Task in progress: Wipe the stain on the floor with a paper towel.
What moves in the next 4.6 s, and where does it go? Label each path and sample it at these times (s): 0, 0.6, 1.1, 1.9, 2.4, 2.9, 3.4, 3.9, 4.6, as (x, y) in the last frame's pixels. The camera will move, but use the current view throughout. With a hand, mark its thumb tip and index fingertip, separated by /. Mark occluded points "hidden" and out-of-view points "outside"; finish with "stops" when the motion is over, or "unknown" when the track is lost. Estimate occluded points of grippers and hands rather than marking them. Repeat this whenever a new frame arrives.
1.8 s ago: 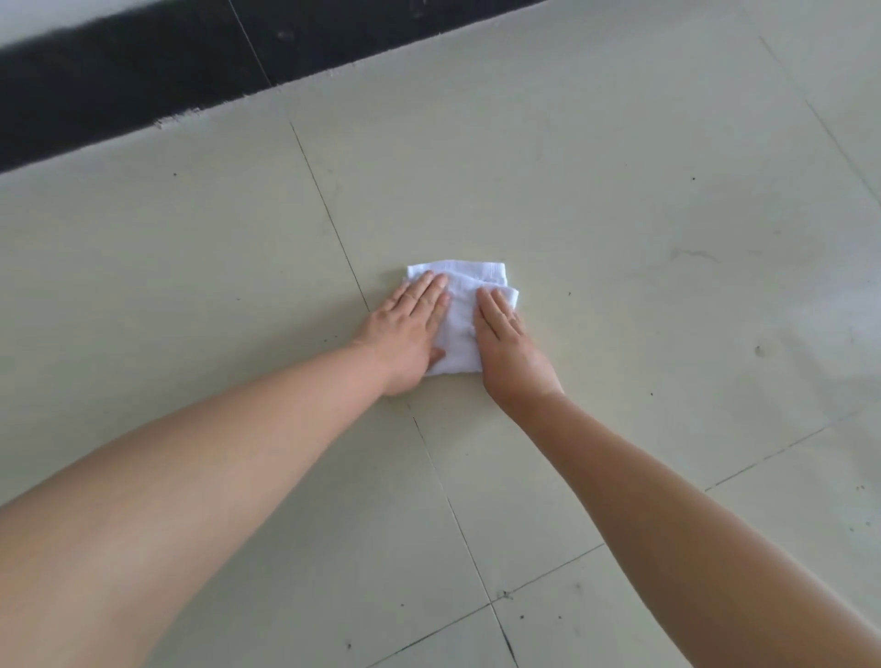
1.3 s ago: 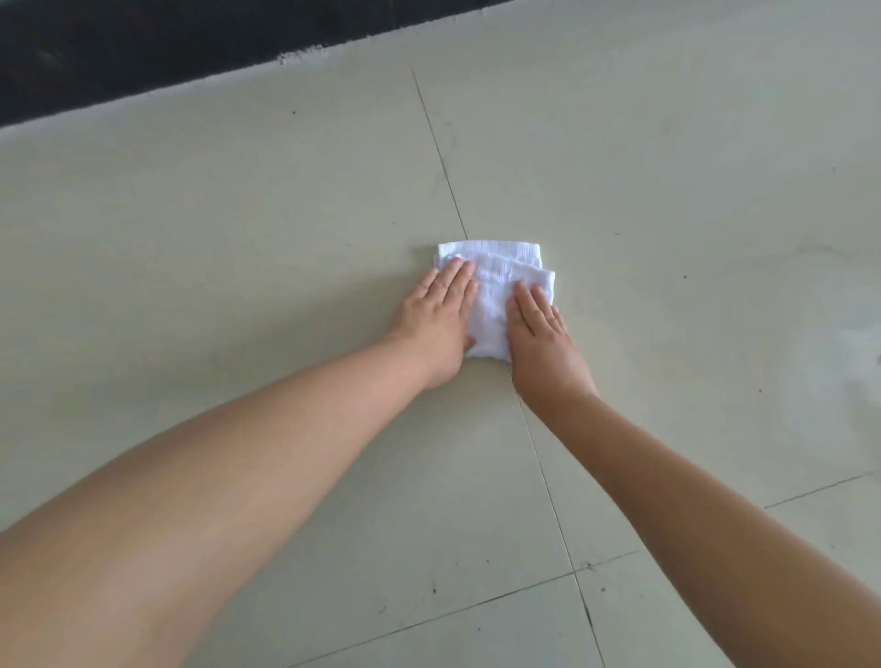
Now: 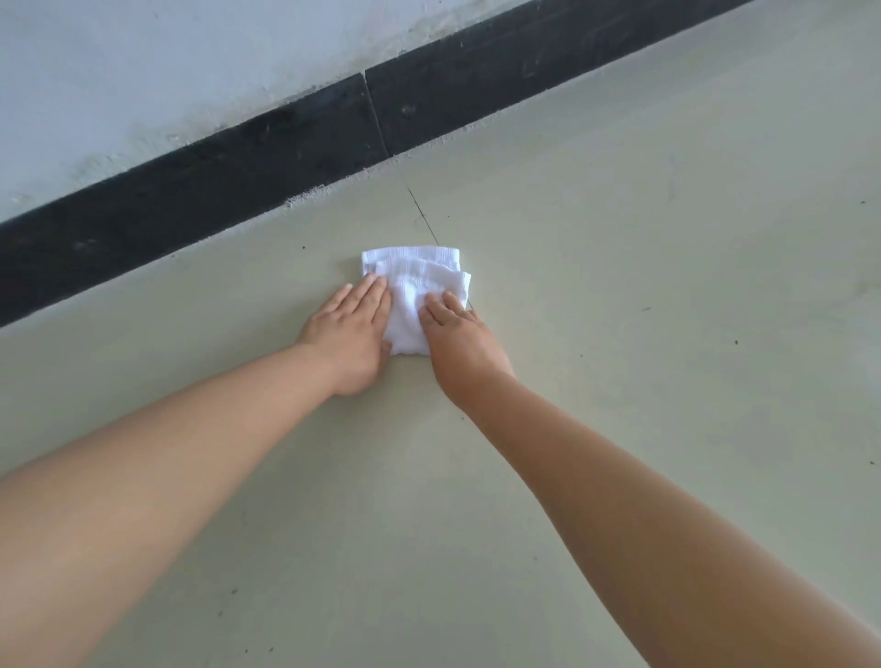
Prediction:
white folded paper towel: (410, 298) (418, 323) (433, 438) (430, 472) (533, 416) outside (875, 251) outside (818, 263)
left hand: (391, 330)/(387, 275) (387, 326)/(385, 325) (382, 445)/(382, 474) (380, 477)/(382, 492) (503, 433)/(498, 450) outside (859, 274)/(849, 293) outside (800, 285)/(787, 302)
right hand: (442, 334)/(423, 288) (470, 380)/(459, 358) (507, 469)/(486, 482) (501, 566)/(477, 527) (603, 497)/(583, 455) outside outside outside outside/(868, 293)

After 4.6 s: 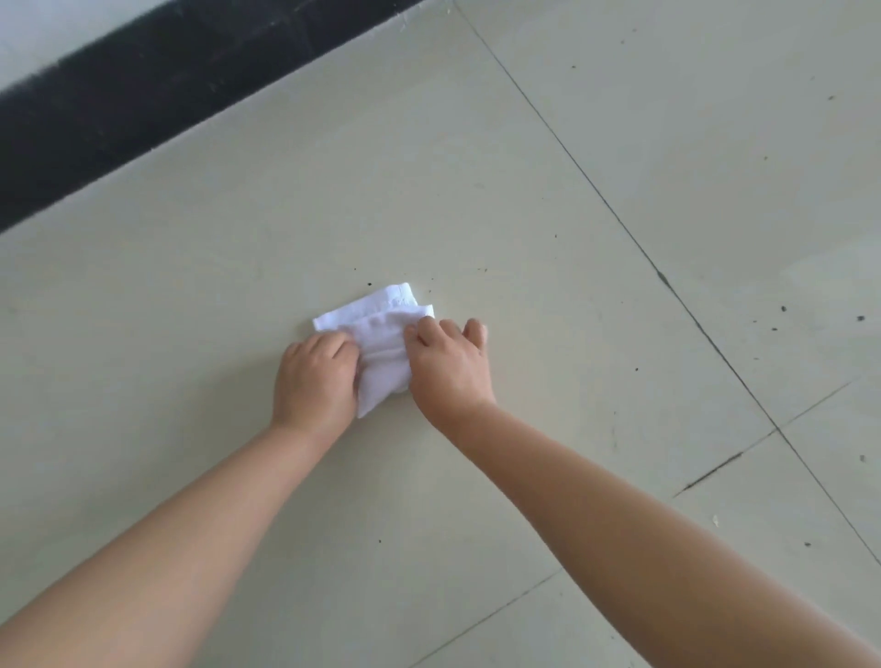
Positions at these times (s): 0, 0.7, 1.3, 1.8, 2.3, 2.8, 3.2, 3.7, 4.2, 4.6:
white folded paper towel: (377, 342) (337, 214) (295, 349) (244, 286) (136, 275) (167, 364) (183, 255) outside (145, 361) (86, 436)
left hand: (350, 370)/(344, 385) (318, 318)/(305, 292) (244, 389)/(238, 408) (220, 314)/(239, 309) (147, 396)/(123, 380) (117, 414)/(141, 441) (139, 283)/(166, 274) outside (99, 421)/(134, 423) (54, 515)/(63, 518)
right hand: (439, 389)/(426, 367) (376, 209)/(367, 206) (376, 376)/(354, 362) (273, 265)/(271, 263) (170, 268)/(159, 238) (242, 362)/(211, 340) (217, 255)/(207, 230) (1, 398)/outside (208, 351)/(182, 319) (148, 412)/(110, 373)

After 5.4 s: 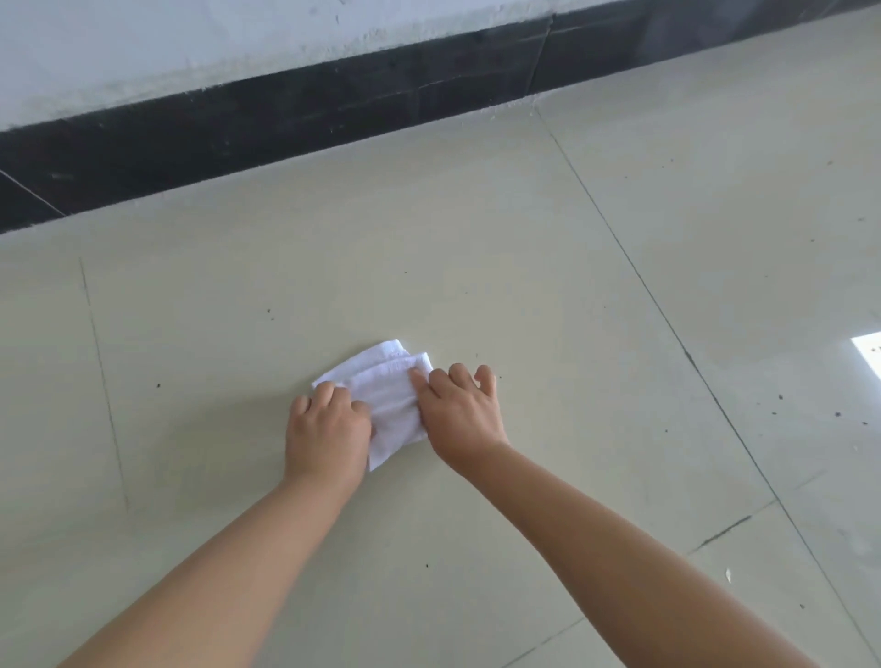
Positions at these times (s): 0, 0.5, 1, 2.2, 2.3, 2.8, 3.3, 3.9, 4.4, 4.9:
white folded paper towel: (383, 399) (402, 458) outside hidden hidden hidden hidden hidden hidden hidden
left hand: (340, 491)/(347, 467) (334, 551)/(353, 516) outside unknown
right hand: (442, 445)/(423, 396) (471, 478)/(458, 495) (146, 643)/outside unknown

